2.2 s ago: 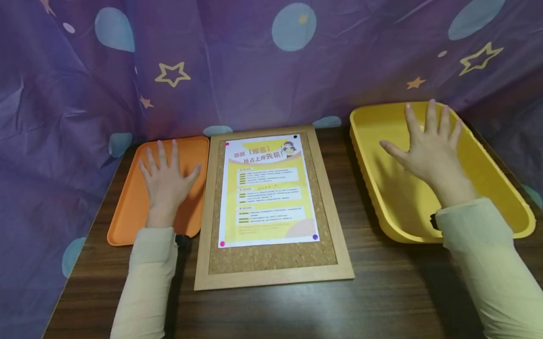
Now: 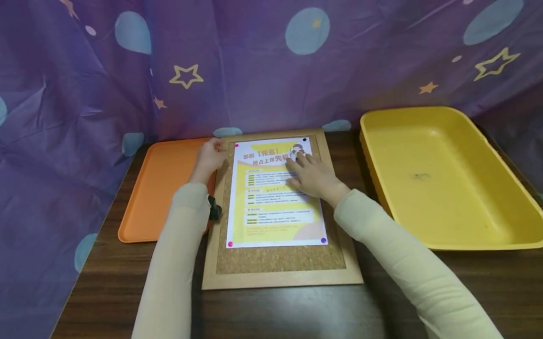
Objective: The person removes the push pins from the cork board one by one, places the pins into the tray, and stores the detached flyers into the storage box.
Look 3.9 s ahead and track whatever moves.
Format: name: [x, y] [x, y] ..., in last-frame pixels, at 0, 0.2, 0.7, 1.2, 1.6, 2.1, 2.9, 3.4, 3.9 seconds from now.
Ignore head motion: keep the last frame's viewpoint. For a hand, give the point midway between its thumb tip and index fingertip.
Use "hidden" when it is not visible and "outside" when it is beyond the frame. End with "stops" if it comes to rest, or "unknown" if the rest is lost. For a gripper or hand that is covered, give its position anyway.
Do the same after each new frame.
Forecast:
left hand: [235, 148] [239, 147] [243, 147] stops

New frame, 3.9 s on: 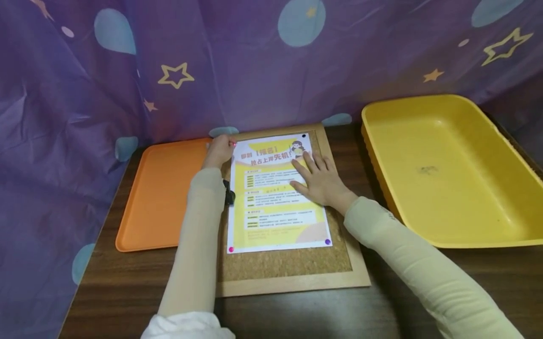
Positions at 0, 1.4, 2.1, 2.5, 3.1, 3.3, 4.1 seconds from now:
pink push pin: [232, 143] [229, 136] [205, 154] [185, 169] [186, 180] stops
left hand: [243, 145] [240, 138] [218, 153] [198, 166] [198, 179] stops

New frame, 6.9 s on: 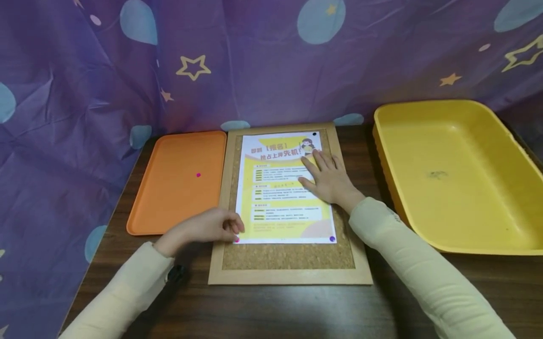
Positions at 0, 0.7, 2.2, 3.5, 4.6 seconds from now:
pink push pin: [237, 240] [237, 239] hidden [216, 175] hidden
left hand: [249, 235] [247, 239] [245, 238] [228, 174] [206, 180]

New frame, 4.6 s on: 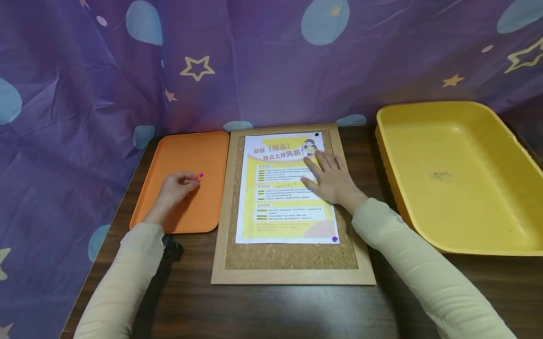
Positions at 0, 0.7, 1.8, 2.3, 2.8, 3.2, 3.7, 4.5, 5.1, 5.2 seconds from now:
left hand: [208, 180] [210, 183] [208, 172] [230, 163] [249, 170] [250, 170] [254, 170] unknown

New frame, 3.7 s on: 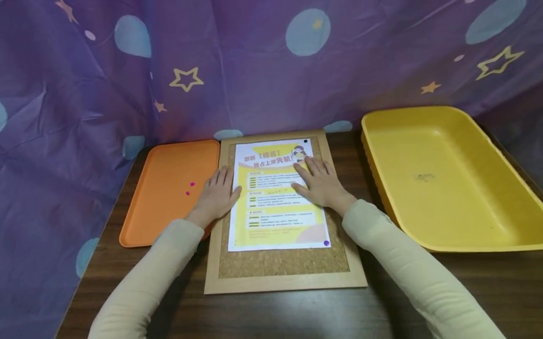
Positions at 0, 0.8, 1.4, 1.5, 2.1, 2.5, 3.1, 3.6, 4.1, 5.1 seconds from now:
right hand: [300, 173] [315, 148] [318, 142] [317, 142] [314, 144] stops

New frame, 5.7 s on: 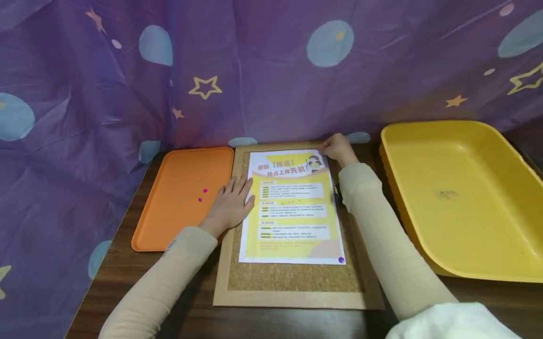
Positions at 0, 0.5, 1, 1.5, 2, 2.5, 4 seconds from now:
right hand: [326, 151] [325, 146] [329, 138] [317, 143] [303, 153] [282, 171] [226, 222]

